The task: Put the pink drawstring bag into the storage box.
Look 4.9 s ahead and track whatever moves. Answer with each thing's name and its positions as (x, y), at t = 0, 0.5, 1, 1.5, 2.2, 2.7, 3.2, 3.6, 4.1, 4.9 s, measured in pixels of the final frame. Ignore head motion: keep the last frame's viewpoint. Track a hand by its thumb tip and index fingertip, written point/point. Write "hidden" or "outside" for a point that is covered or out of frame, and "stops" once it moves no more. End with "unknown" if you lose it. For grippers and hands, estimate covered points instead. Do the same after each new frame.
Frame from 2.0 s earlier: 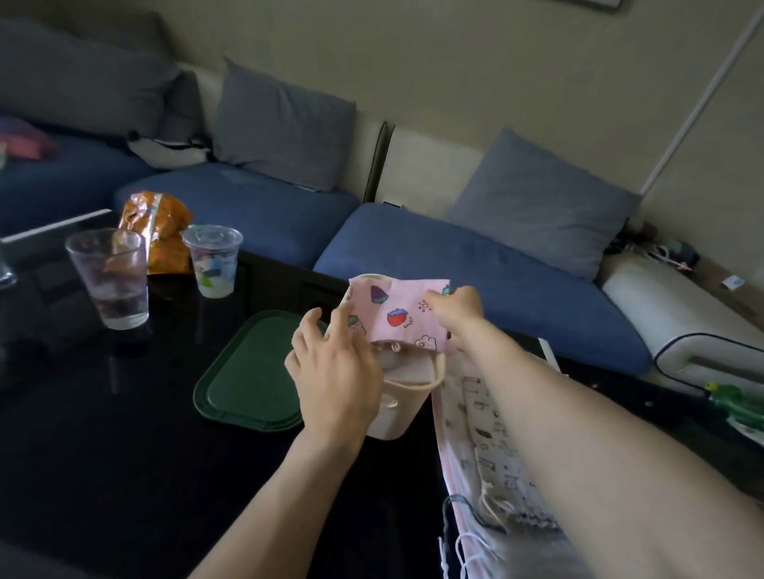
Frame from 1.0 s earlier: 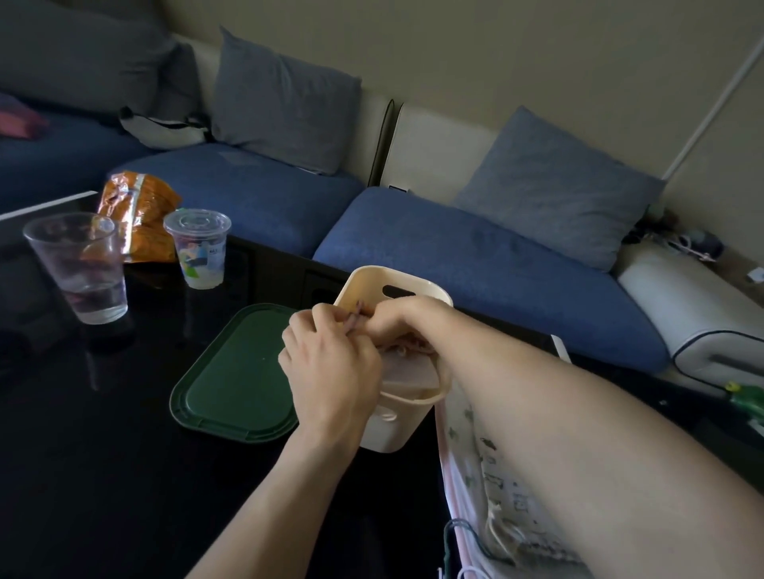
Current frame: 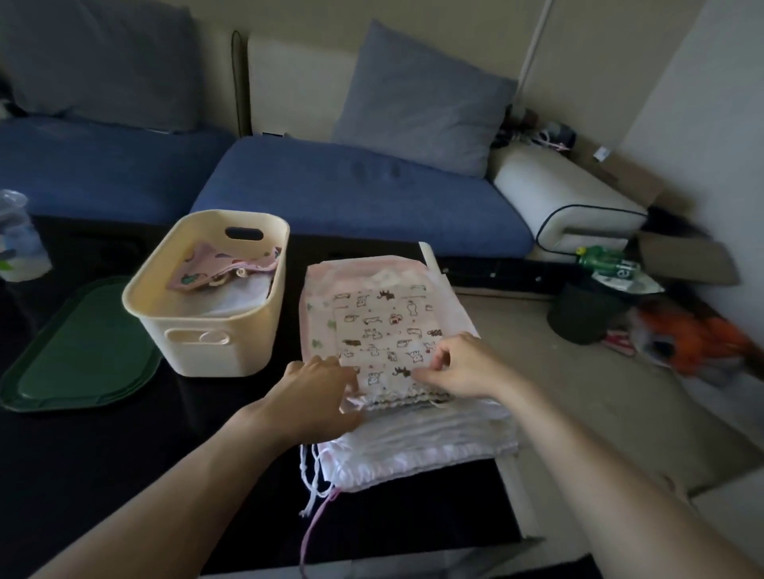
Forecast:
white cat-print drawstring bag: (384, 340) (386, 331) (396, 335) (399, 336) (398, 363) (397, 367) (415, 368) (414, 360) (399, 367) (412, 367)
left hand: (369, 408)/(360, 388) (353, 357)/(345, 364) (302, 298)/(319, 341) (317, 308)/(317, 327) (360, 334)/(338, 362) (349, 341)/(326, 360) (402, 375)/(374, 395) (361, 309)/(364, 322) (422, 392)/(374, 440) (403, 362)/(407, 382)
right hand: (408, 374)/(439, 384) (426, 369)/(423, 361) (477, 306)/(463, 333) (492, 330)/(485, 323) (450, 333)/(448, 353) (467, 349)/(464, 370) (482, 380)/(484, 388) (459, 336)/(455, 360) (432, 363)/(430, 378) (430, 396)/(473, 432)

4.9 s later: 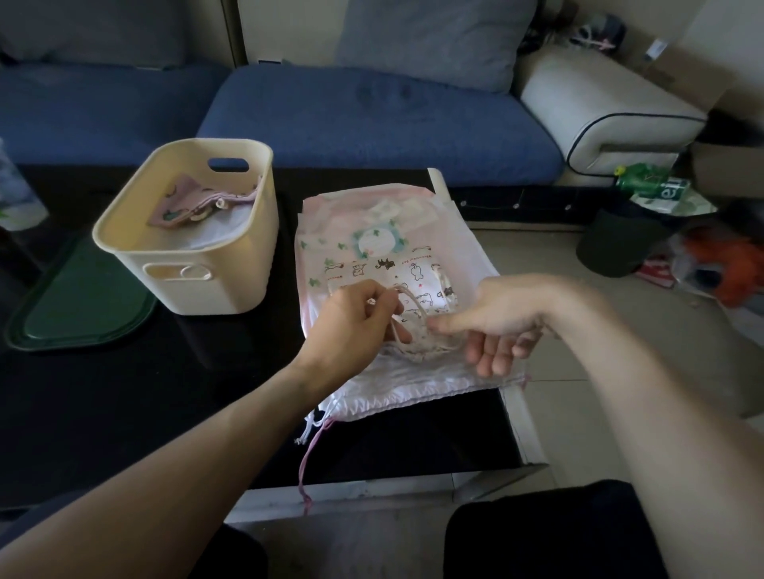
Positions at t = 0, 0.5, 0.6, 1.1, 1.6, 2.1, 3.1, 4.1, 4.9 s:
white cat-print drawstring bag: (400, 293) (386, 291) (383, 291) (389, 296) (386, 295) (372, 294) (372, 285) (368, 287) (394, 297)
left hand: (395, 290)/(400, 311) (390, 314)/(389, 337) (382, 315)/(387, 333) (346, 256)/(361, 268) (385, 266)/(403, 298) (365, 311)/(363, 325) (407, 322)/(390, 323) (381, 305)/(377, 326) (395, 274)/(401, 294)
right hand: (425, 325)/(474, 361) (427, 313)/(431, 325) (413, 301)/(415, 315) (401, 315)/(402, 327) (385, 316)/(409, 341) (392, 303)/(388, 321) (401, 302)/(400, 333) (383, 318)/(385, 275) (412, 297)/(413, 305)

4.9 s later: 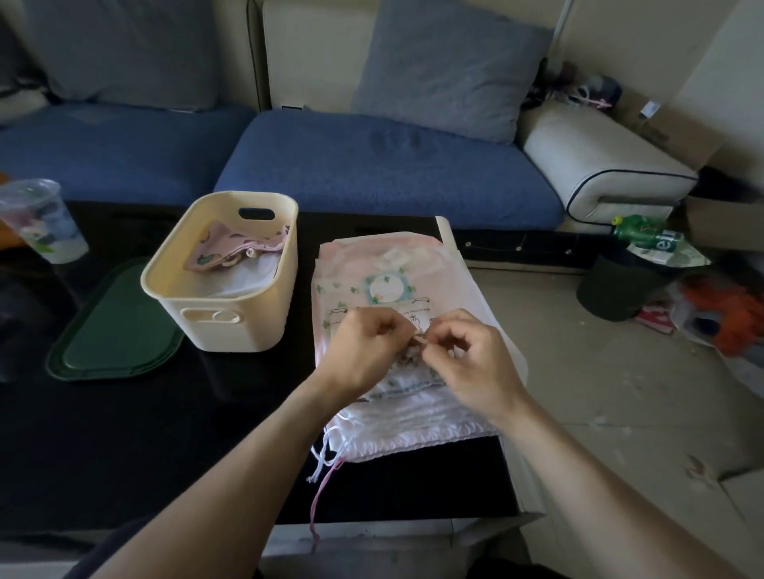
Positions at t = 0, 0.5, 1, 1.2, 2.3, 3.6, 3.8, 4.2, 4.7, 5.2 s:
white cat-print drawstring bag: (403, 349) (403, 338) (383, 337) (382, 335) (377, 339) (368, 341) stops
left hand: (405, 327)/(410, 347) (391, 316)/(386, 324) (397, 383)/(392, 361) (381, 380)/(382, 361) (346, 347)/(335, 375) (377, 393)/(370, 413) (398, 419)/(375, 443) (367, 367)/(366, 389) (374, 371)/(364, 393) (364, 381)/(366, 382)
right hand: (419, 349)/(421, 357) (459, 278)/(482, 304) (448, 311)/(437, 344) (453, 309)/(447, 307) (413, 369)/(413, 373) (408, 395)/(404, 374) (402, 399)/(400, 394) (376, 394)/(378, 393) (370, 389)/(385, 389) (369, 385)/(379, 392)

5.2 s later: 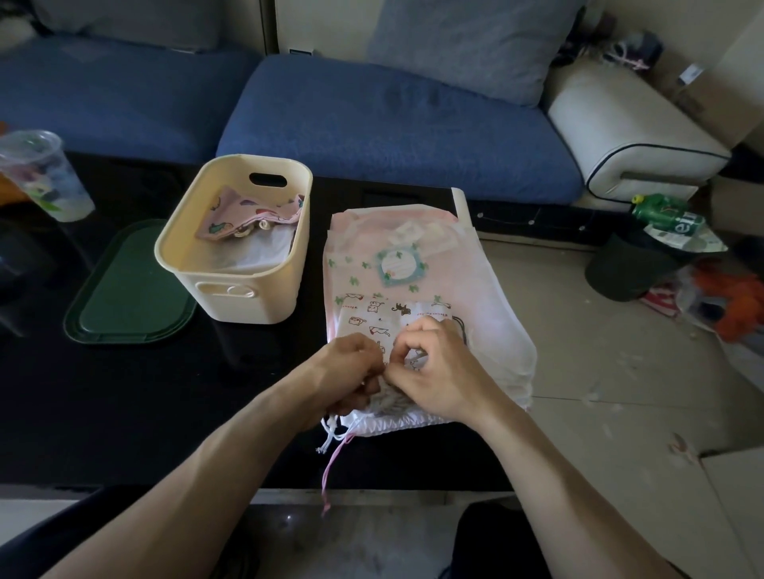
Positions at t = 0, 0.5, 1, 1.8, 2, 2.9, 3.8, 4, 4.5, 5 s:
white cat-print drawstring bag: (384, 328) (394, 325) (399, 322) (397, 317) (395, 317) (393, 317) (407, 328) (409, 328) (408, 338) (394, 330)
left hand: (377, 362)/(379, 364) (386, 340)/(391, 353) (409, 348)/(400, 343) (404, 341)/(398, 338) (404, 339)/(396, 338) (389, 326)/(385, 339) (377, 316)/(371, 331) (383, 315)/(375, 326) (385, 332)/(357, 354) (367, 292)/(340, 270)
right hand: (383, 369)/(392, 376) (390, 342)/(395, 348) (403, 360)/(399, 357) (403, 347)/(412, 361) (405, 340)/(408, 352) (386, 346)/(401, 347) (393, 394)/(421, 408) (394, 394)/(421, 412) (427, 302)/(430, 312) (418, 330)/(415, 312)

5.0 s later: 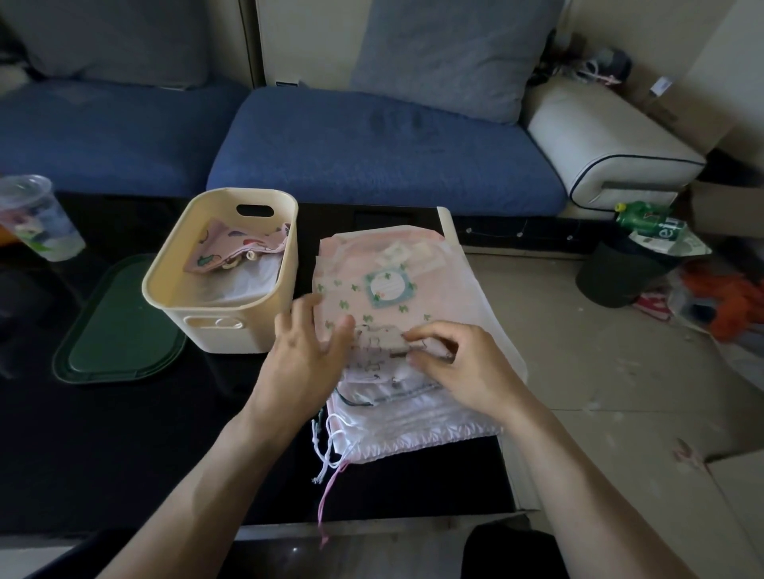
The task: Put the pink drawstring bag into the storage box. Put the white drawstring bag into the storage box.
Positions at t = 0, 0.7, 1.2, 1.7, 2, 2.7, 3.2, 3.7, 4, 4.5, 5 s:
white cat-print drawstring bag: (382, 355) (320, 390) (218, 229) (224, 257) (199, 268) (223, 278) stops
translucent green-print drawstring bag: (378, 308) (378, 308) (378, 308) (378, 308) (378, 308) (378, 308) (378, 308) (377, 320) (375, 333) (376, 330) (397, 325)
left hand: (353, 318)/(326, 297) (330, 326)/(314, 351) (170, 266)/(152, 238) (219, 275)/(232, 249) (230, 289)/(240, 291) (307, 296)/(318, 293) (376, 405)/(375, 383) (343, 329)/(343, 342) (330, 347)/(340, 340) (320, 319)/(304, 362) (291, 276)/(276, 300)
right hand: (406, 353)/(402, 334) (348, 356)/(351, 329) (257, 188)/(277, 202) (242, 263)/(243, 219) (245, 289)/(249, 273) (353, 292)/(344, 281) (444, 385)/(421, 361) (416, 357)/(410, 340) (418, 348)/(424, 344) (450, 330)/(476, 366) (522, 287)/(539, 308)

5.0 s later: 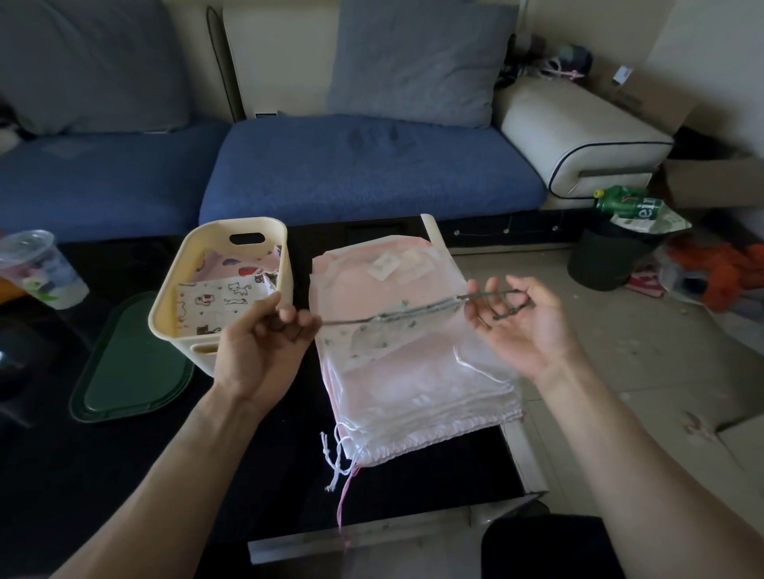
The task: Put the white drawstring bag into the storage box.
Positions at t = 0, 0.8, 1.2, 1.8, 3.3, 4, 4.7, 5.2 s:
translucent green-print drawstring bag: (388, 328) (392, 350) (383, 359) (374, 357) (370, 366) (369, 370) (365, 373) (384, 388)
left hand: (285, 295)/(273, 318) (344, 333)/(345, 344) (325, 378)/(314, 409) (322, 359)/(289, 375) (349, 367)/(330, 391) (374, 396)/(362, 407) (371, 404)/(363, 406) (377, 372)/(376, 374)
right hand: (501, 280)/(519, 297) (473, 299)/(497, 318) (462, 329)/(488, 342) (464, 312)/(496, 323) (404, 326)/(404, 311) (384, 415)/(408, 415) (370, 381)/(379, 386) (385, 407)/(375, 419)

